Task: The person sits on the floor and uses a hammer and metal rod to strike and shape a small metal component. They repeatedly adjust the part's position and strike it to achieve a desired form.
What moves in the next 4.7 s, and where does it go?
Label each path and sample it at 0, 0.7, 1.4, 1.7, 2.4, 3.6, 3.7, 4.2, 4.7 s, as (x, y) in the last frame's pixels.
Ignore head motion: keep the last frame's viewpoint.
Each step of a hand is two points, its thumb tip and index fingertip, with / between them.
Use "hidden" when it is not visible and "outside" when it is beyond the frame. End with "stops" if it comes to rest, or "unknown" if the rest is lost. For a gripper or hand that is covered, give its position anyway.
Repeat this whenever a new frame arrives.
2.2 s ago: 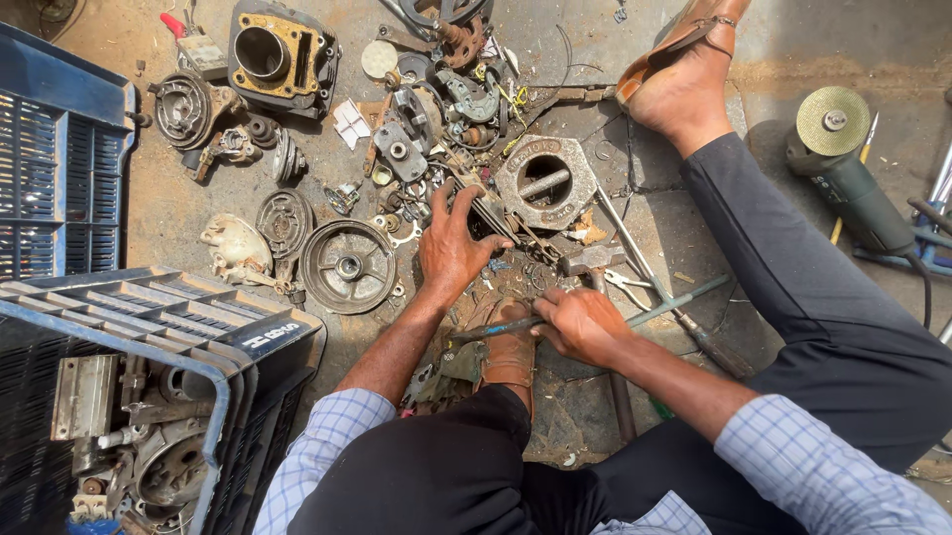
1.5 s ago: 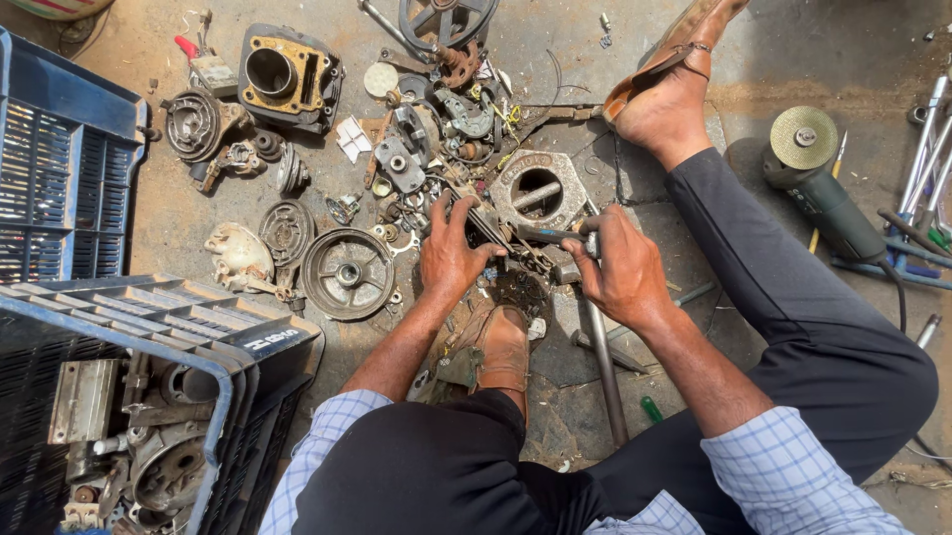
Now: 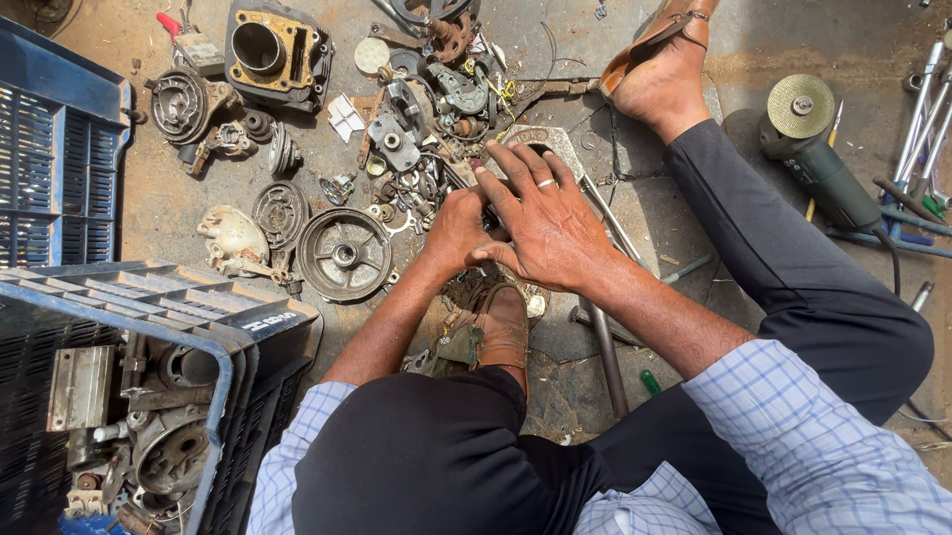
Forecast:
metal-handled sledge hammer: (604, 339) (589, 301) (574, 288) (578, 291) (543, 310) (739, 226) (887, 232) (753, 198) (693, 185)
steel chisel rod with mushroomed head: hidden (513, 204) (472, 216) (465, 206) (465, 210) (520, 194) (526, 192) (537, 185) (553, 183)
round metal pulley assembly with bracket: (485, 217) hidden hidden hidden hidden (463, 202) stops
left hand: (510, 236)/(496, 202) (536, 219)/(531, 202) (506, 201)/(510, 205) (485, 176)/(486, 184) (492, 180)/(491, 198) (535, 169)/(541, 193) (539, 169)/(542, 192) (551, 164)/(548, 184) (564, 166)/(552, 182)
right hand: (470, 259)/(483, 168) (580, 331)/(613, 333) (564, 281)/(561, 282) (561, 279)/(566, 285) (513, 296)/(519, 297) (757, 308)/(708, 270) (842, 350)/(772, 276) (797, 269)/(737, 251) (727, 220)/(727, 249)

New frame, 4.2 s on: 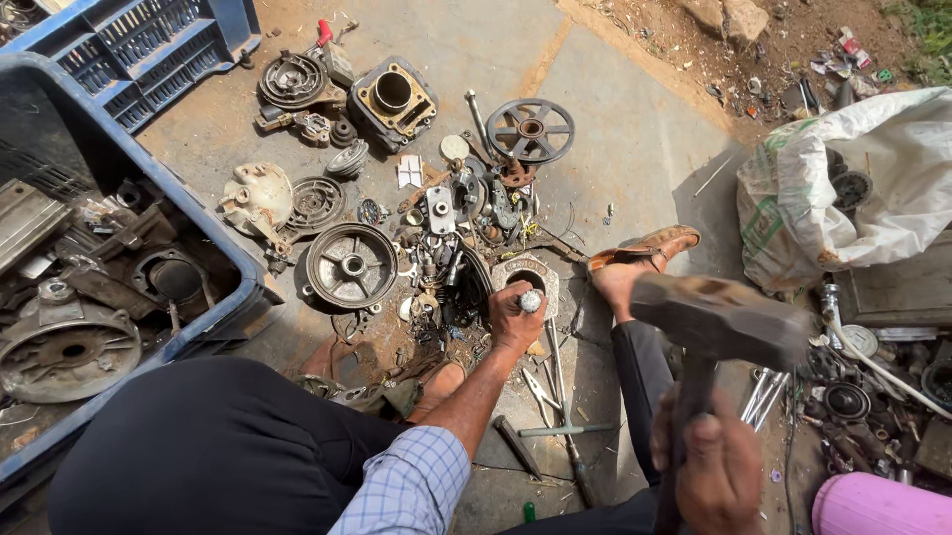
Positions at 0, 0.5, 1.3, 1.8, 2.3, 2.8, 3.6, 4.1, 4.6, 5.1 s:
metal-handled sledge hammer: (699, 372) (639, 358) (604, 400) (438, 405) (450, 392) (575, 426) (705, 319) (609, 336) (592, 332) (595, 420)
steel chisel rod with mushroomed head: (527, 302) (538, 307) (513, 283) (482, 272) (487, 283) (498, 291) (525, 292) (524, 288) (536, 293) (500, 260)
left hand: (544, 293)/(535, 305) (552, 299)/(538, 306) (530, 275)/(532, 289) (513, 267)/(505, 271) (522, 279)/(506, 299) (524, 272)/(517, 287) (542, 277)/(535, 294) (540, 277)/(537, 285) (547, 282)/(544, 297) (527, 256)/(517, 259)
right hand: (719, 424)/(676, 404) (654, 392)/(642, 416) (607, 412)/(594, 436) (429, 402)/(429, 389) (436, 369)/(434, 369) (552, 443)/(560, 442) (718, 377)/(699, 408) (619, 368)/(631, 384) (594, 351)/(611, 361) (597, 418)/(579, 440)

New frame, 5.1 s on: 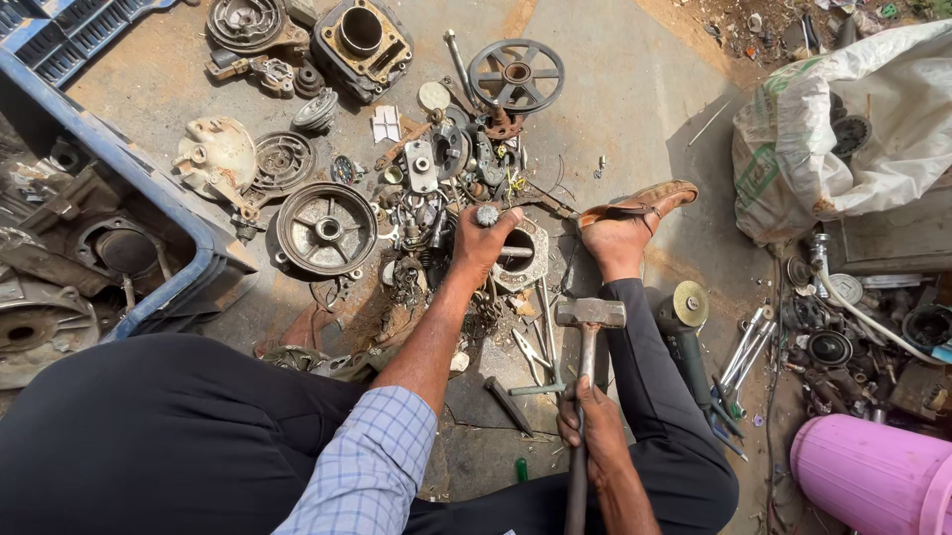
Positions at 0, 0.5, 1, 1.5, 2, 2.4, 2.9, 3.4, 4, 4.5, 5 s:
metal-handled sledge hammer: (586, 379) (499, 414) (466, 415) (451, 385) (502, 413) (630, 357) (578, 280) (620, 276) (600, 371) (497, 418) (489, 417)
steel chisel rod with mushroomed head: (486, 218) (462, 235) (458, 238) (465, 240) (476, 239) (502, 242) (520, 239) (519, 246) (470, 231) (448, 228) (451, 206)
left hand: (515, 214)/(504, 218) (493, 229)/(483, 245) (482, 233)/(478, 241) (492, 236)/(481, 247) (504, 233)/(494, 245) (528, 229)/(523, 233) (537, 228)/(533, 242) (535, 235)/(529, 247) (495, 231)/(487, 240) (471, 225)/(470, 237) (472, 217)/(457, 219)
right hand: (588, 377)/(570, 399) (475, 399)/(484, 409) (442, 400)/(448, 406) (422, 363)/(425, 363) (479, 425)/(484, 416) (627, 389)/(614, 394) (640, 312)/(636, 310) (658, 309)/(643, 299) (603, 374)/(582, 400) (478, 400)/(482, 409) (489, 359)/(512, 351)

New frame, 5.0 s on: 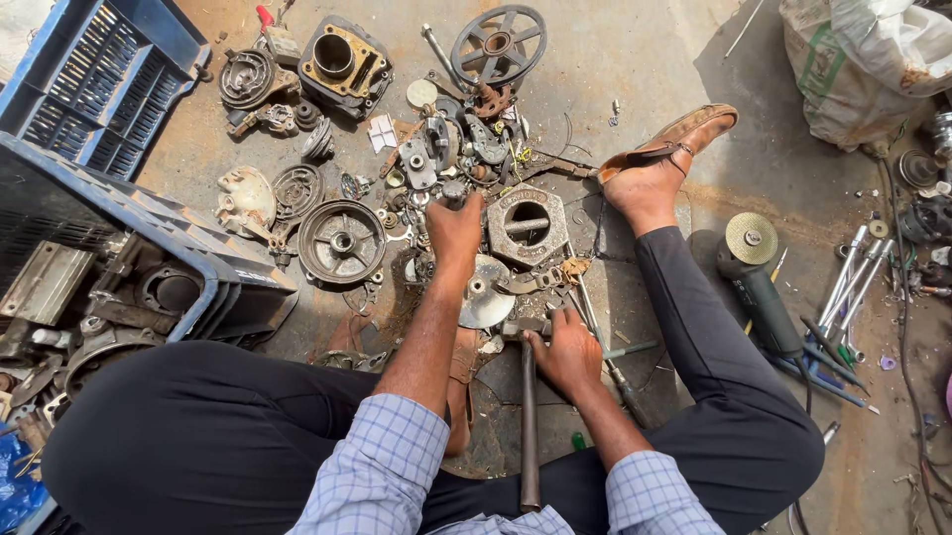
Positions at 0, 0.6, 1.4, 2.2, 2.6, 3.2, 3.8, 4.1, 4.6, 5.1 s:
steel chisel rod with mushroomed head: (454, 195) (443, 278) (457, 237) (445, 217) (455, 203) (448, 211) (442, 165) (471, 170) (499, 204) (475, 237)
round metal pulley assembly with bracket: (486, 291) (478, 289) (490, 266) (478, 257) (486, 241) (480, 248) (481, 243) (489, 243) (499, 257) (495, 260)
left hand: (476, 200)/(464, 206) (453, 292)/(434, 294) (478, 246)/(450, 243) (459, 217)/(442, 209) (469, 204)/(447, 197) (467, 205)/(445, 203) (469, 142)/(467, 159) (506, 143)/(501, 177) (532, 185)/(522, 212) (509, 212)/(501, 235)
right hand: (528, 337)/(553, 325) (537, 301)/(528, 281) (517, 285)/(522, 282) (505, 287)/(519, 286) (517, 270)/(529, 273) (511, 276)/(526, 276) (510, 268)/(522, 271) stops

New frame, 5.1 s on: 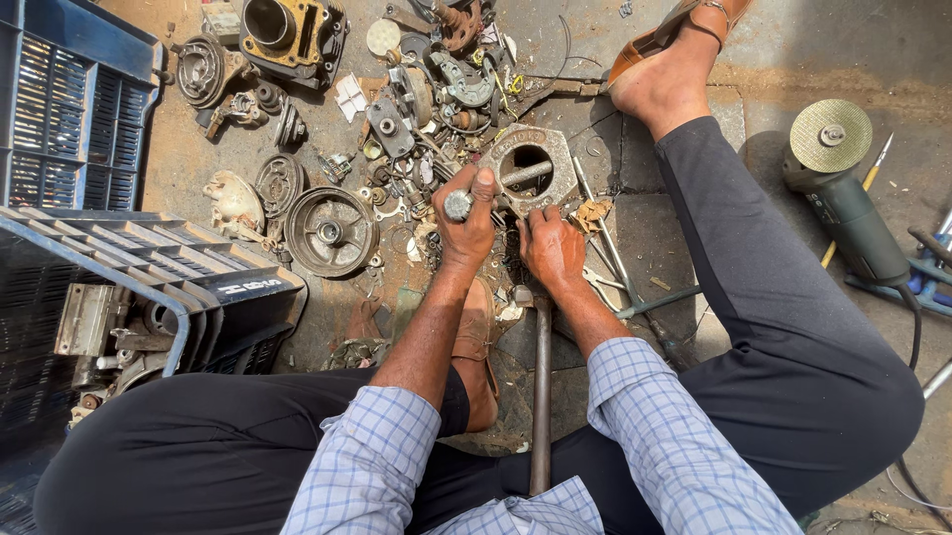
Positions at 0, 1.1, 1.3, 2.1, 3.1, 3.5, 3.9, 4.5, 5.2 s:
steel chisel rod with mushroomed head: (458, 207) (435, 202) (432, 192) (439, 211) (452, 210) (453, 223) (435, 213) (430, 201) (455, 189)
left hand: (488, 172)/(492, 196) (457, 169)/(479, 178) (460, 158)/(470, 172) (477, 184)/(475, 199) (490, 182)/(478, 200) (486, 190)/(500, 207) (463, 183)/(478, 202) (460, 173)/(470, 196) (486, 166)/(478, 165)

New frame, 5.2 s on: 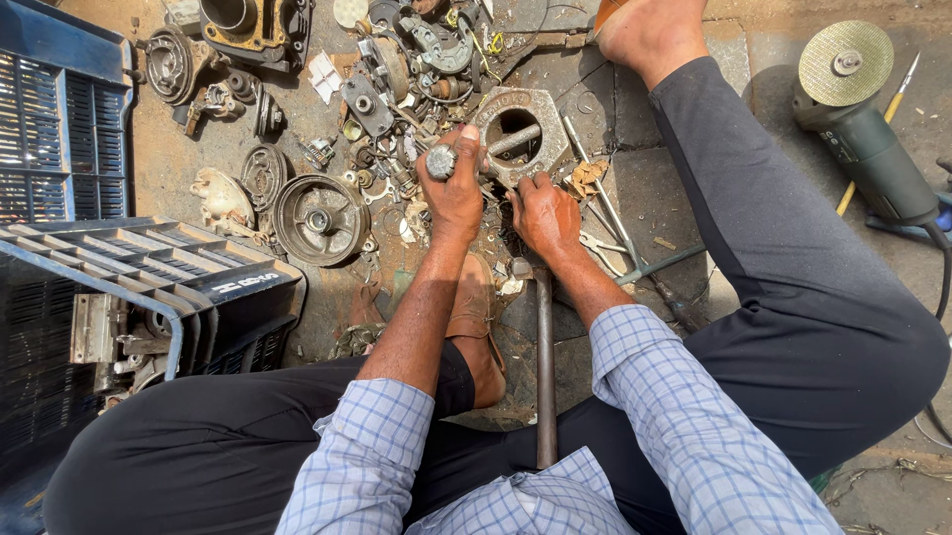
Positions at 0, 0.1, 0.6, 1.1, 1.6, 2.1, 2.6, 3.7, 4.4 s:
metal-handled sledge hammer: (544, 345) (544, 345) (544, 345) (544, 338) (597, 290) (524, 246) (523, 234) (627, 248) (606, 295)
steel chisel rod with mushroomed head: (440, 163) (443, 165) (434, 163) (447, 144) (508, 155) (536, 155) (557, 153) (553, 165) (494, 138)
round metal pulley assembly with bracket: (489, 187) (491, 188) (498, 182) (478, 154) stops
left hand: (469, 136)/(462, 136) (470, 136)/(469, 142) (463, 128)/(475, 147) (478, 111)/(467, 116) (534, 118)/(531, 139) (559, 139)/(539, 157) (566, 142)/(558, 146) (562, 153)/(542, 165) (514, 125)/(512, 136)
right hand: (509, 196)/(524, 193) (510, 195)/(524, 192) (526, 204)/(549, 195) (524, 285)/(530, 294) (609, 283)/(624, 275) (584, 238)/(590, 236) (590, 227)/(599, 199) (696, 266)/(676, 265) (621, 265)/(622, 282)

